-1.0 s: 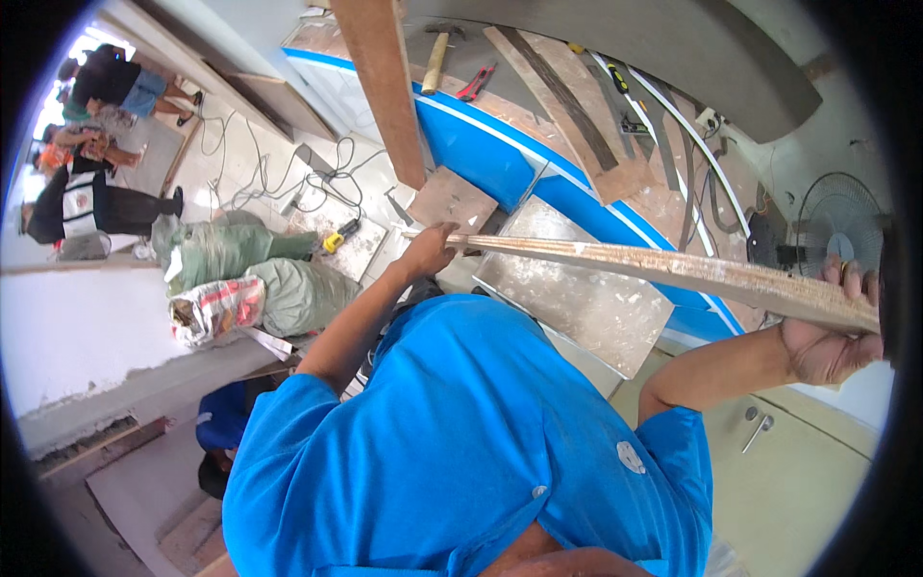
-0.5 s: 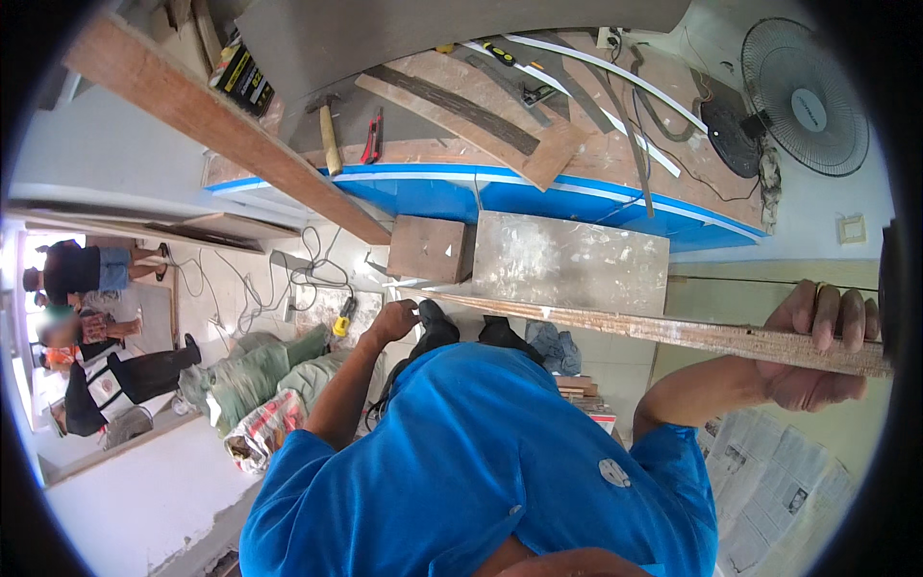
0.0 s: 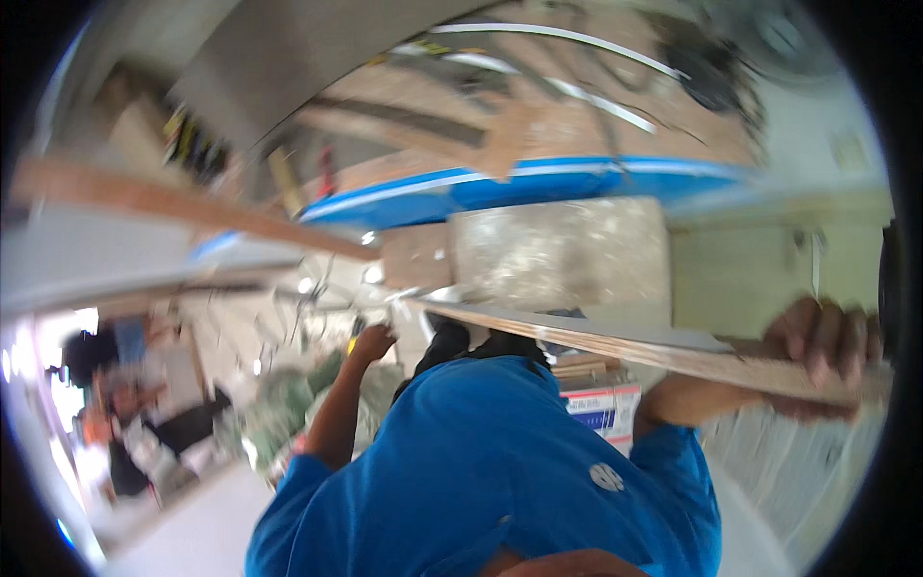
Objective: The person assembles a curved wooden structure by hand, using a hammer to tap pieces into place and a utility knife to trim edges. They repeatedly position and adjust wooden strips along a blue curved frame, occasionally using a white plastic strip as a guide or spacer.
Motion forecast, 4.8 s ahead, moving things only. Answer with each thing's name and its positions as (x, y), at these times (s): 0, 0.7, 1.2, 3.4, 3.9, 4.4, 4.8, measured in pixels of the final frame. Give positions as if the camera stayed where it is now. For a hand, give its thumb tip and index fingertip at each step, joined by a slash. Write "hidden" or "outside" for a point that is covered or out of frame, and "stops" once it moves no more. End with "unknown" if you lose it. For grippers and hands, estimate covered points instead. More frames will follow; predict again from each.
laminated plywood board: (649, 349) (688, 346) (602, 271) hidden hidden hidden (444, 399)
long reddish-brown wooden plank: (195, 209) (195, 209) (195, 209) (115, 297) (142, 257) (100, 253) (100, 253)
left hand: (398, 339)/(392, 330) (412, 303)/(408, 305) (350, 269)/(337, 263) (96, 270)/(98, 270) (100, 243)/(105, 237) (118, 274)/(120, 274) (209, 170)/(195, 155)
right hand: (835, 437)/(867, 357) (815, 356)/(832, 270) (849, 225)/(814, 129) unknown

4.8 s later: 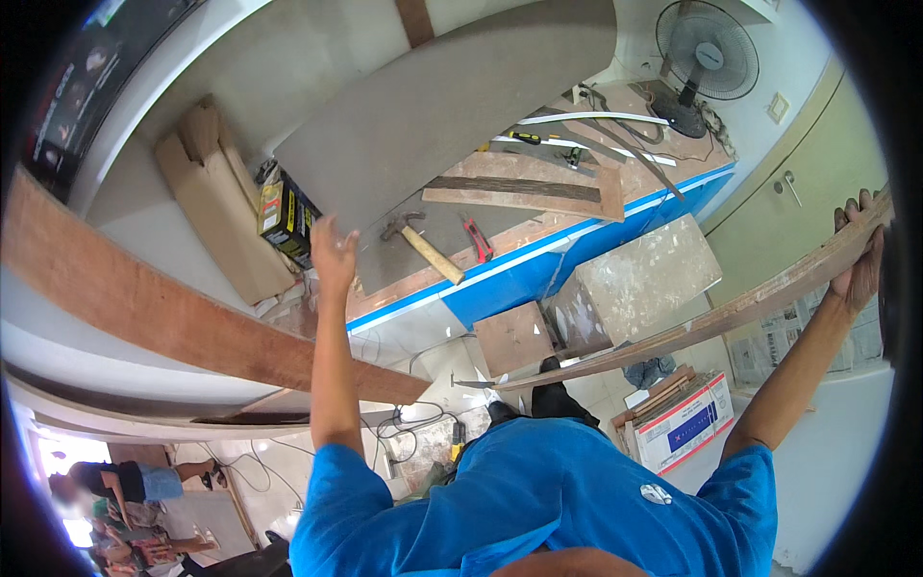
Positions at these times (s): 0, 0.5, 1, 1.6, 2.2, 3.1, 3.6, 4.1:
laminated plywood board: (699, 327) (741, 311) (741, 318) (725, 321) (757, 308) (766, 237) (734, 268) (710, 276)
grey and white laminate sheet: (433, 123) (468, 97) (470, 89) (511, 158) (535, 127) (498, 183) (503, 185) (494, 179)
left hand: (351, 236)/(332, 219) (416, 87)/(398, 54) (416, 65)/(409, 44) (542, 171)/(543, 167) (507, 125)/(500, 123) (515, 236)/(511, 226) (494, 251)/(491, 243) (475, 240)/(469, 228)
right hand: (876, 231)/(867, 190) (876, 264)/(874, 237) (874, 274)/(872, 264) (874, 256)/(872, 233) (875, 274)/(873, 241) (830, 182)/(822, 152) (843, 195)/(833, 157) (843, 174)/(835, 145)

